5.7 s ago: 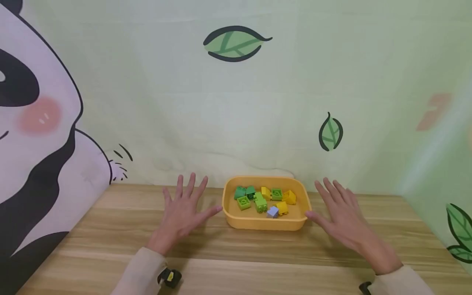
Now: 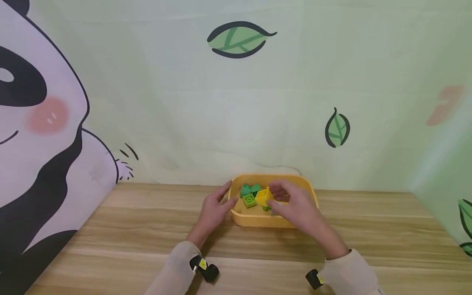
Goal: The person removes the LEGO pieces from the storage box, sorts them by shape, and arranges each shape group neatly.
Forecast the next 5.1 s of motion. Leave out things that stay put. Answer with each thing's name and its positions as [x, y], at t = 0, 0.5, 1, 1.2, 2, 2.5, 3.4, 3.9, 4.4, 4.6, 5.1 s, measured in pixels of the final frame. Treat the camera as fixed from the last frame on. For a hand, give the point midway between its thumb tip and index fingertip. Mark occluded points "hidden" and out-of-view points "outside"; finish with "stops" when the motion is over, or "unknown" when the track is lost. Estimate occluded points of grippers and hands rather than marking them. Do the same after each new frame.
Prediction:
yellow sloped LEGO brick: [264, 197] [260, 207] [253, 216] [249, 222] [238, 241] [236, 245] stops
right hand: [263, 191] [256, 199] [247, 207] [245, 213] [233, 234] [229, 236] [231, 239] [234, 238] [236, 228] [241, 218] [252, 201]

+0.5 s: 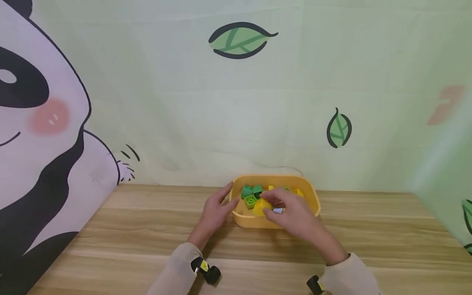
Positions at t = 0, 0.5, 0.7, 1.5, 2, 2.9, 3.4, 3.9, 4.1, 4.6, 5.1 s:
yellow sloped LEGO brick: [262, 208] [254, 217] [251, 223] [240, 243] [238, 246] stops
right hand: [257, 200] [248, 208] [246, 214] [234, 235] [230, 237] [233, 240] [235, 239] [238, 229] [242, 219] [253, 202] [258, 196]

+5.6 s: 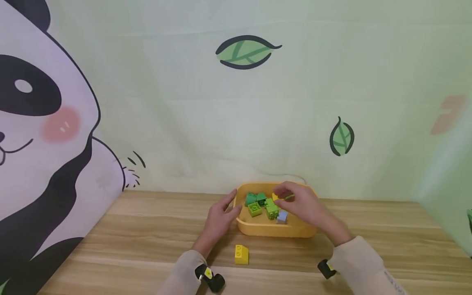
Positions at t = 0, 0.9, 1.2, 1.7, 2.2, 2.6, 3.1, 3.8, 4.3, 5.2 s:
yellow sloped LEGO brick: [275, 197] [275, 197] [275, 197] [275, 197] [277, 197] [277, 192] [272, 197] [272, 216] [269, 230] [270, 251]
right hand: [269, 194] [270, 189] [268, 192] [269, 194] [269, 194] [270, 189] [269, 193] [269, 210] [265, 220] [264, 239]

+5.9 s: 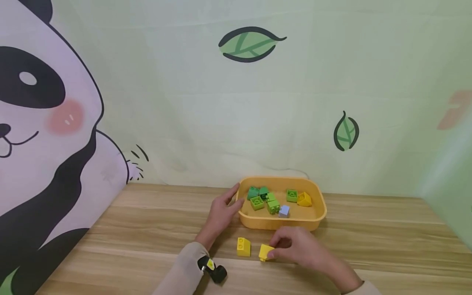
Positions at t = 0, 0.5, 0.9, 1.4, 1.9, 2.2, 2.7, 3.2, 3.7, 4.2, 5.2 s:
right hand: [263, 244] [262, 241] [260, 242] [262, 236] [261, 241] [259, 242] [259, 240] [259, 240] [261, 237] [265, 228] [270, 196]

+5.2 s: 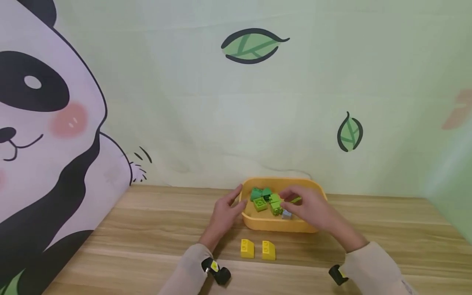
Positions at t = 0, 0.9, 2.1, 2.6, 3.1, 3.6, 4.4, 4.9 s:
dark green sloped LEGO brick: [266, 193] [266, 193] [266, 193] [266, 196] [269, 193] [271, 200] [283, 229] [287, 239]
right hand: [274, 197] [266, 188] [257, 186] [256, 191] [260, 185] [267, 191] [278, 216] [279, 225]

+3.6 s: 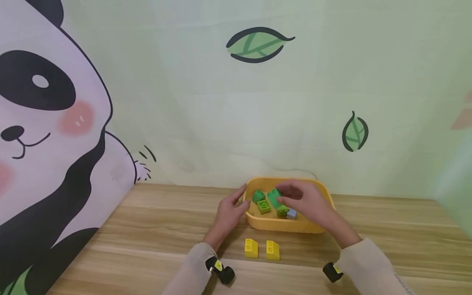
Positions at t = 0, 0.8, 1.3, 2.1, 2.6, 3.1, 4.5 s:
dark green sloped LEGO brick: [276, 199] [288, 229] [291, 238] [296, 250] stops
right hand: [271, 191] [282, 216] [284, 225] [286, 236] [288, 240] [289, 242] [283, 242]

